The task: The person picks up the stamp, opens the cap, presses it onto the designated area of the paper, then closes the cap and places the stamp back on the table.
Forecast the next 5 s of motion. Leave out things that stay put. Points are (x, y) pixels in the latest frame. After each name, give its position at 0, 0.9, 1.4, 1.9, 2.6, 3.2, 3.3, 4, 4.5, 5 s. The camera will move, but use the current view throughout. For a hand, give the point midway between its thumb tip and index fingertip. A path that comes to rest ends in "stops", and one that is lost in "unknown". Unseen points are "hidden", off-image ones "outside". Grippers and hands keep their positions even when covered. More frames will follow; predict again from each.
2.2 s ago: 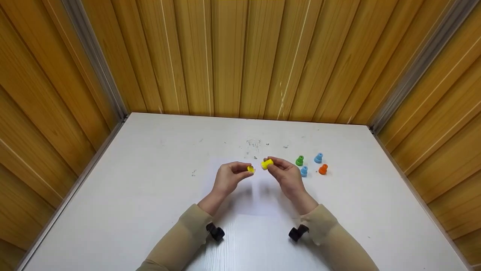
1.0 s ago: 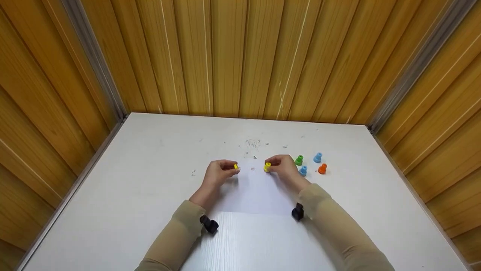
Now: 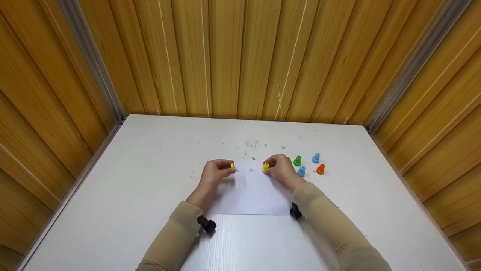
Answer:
yellow stamp: (265, 167) (265, 168) (271, 153) (265, 167) (262, 173) (271, 164) (279, 162) (328, 170) (328, 181) (328, 181)
yellow stamp cap: (233, 166) (232, 164) (236, 164) (251, 171) (255, 174) (267, 167) (275, 164) (325, 173) hidden hidden
left hand: (238, 169) (238, 168) (242, 167) (258, 174) (262, 177) (251, 173) (244, 174) (230, 185) stops
right hand: (268, 171) (269, 170) (275, 155) (269, 169) (264, 174) (276, 165) (283, 162) (332, 170) (331, 182) (331, 182)

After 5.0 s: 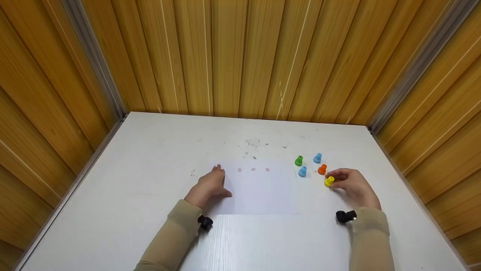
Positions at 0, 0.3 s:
right hand: (333, 183) (337, 168)

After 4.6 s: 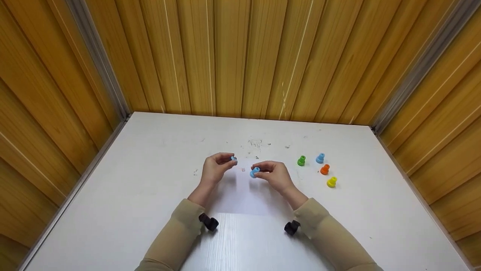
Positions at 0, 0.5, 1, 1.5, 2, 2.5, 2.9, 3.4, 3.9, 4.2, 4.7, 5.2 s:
light blue stamp: (255, 172) (246, 181) (246, 182) (246, 182) (246, 182) (246, 182) (246, 182) (248, 170) (265, 163) (262, 167) (260, 169) (258, 171)
light blue stamp cap: (234, 159) (233, 160) (232, 159) (232, 158) (232, 158) (232, 158) (232, 159) (233, 159) (246, 166) (251, 170) stops
left hand: (239, 161) (239, 162) (238, 161) (237, 161) (237, 161) (237, 160) (238, 161) (239, 161) (252, 167) (257, 172) stops
right hand: (257, 173) (248, 183) (248, 185) (248, 186) (248, 186) (248, 186) (248, 186) (250, 173) (267, 164) (264, 168) (262, 171) (261, 172)

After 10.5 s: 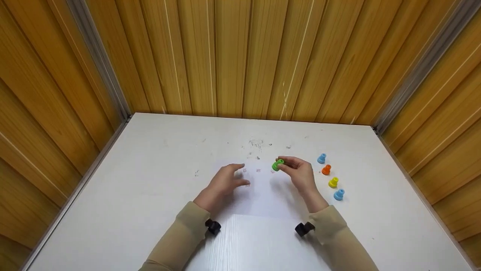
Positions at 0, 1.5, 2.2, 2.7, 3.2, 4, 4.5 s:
green stamp: (278, 164) (268, 169) (262, 181) stops
green stamp cap: (276, 167) (247, 167) (241, 165) stops
right hand: (282, 164) (271, 170) (265, 183) stops

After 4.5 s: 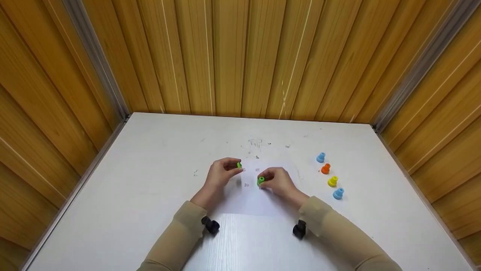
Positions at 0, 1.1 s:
green stamp: (261, 181) (263, 169)
green stamp cap: (239, 166) (255, 173)
left hand: (246, 168) (260, 176)
right hand: (263, 185) (266, 170)

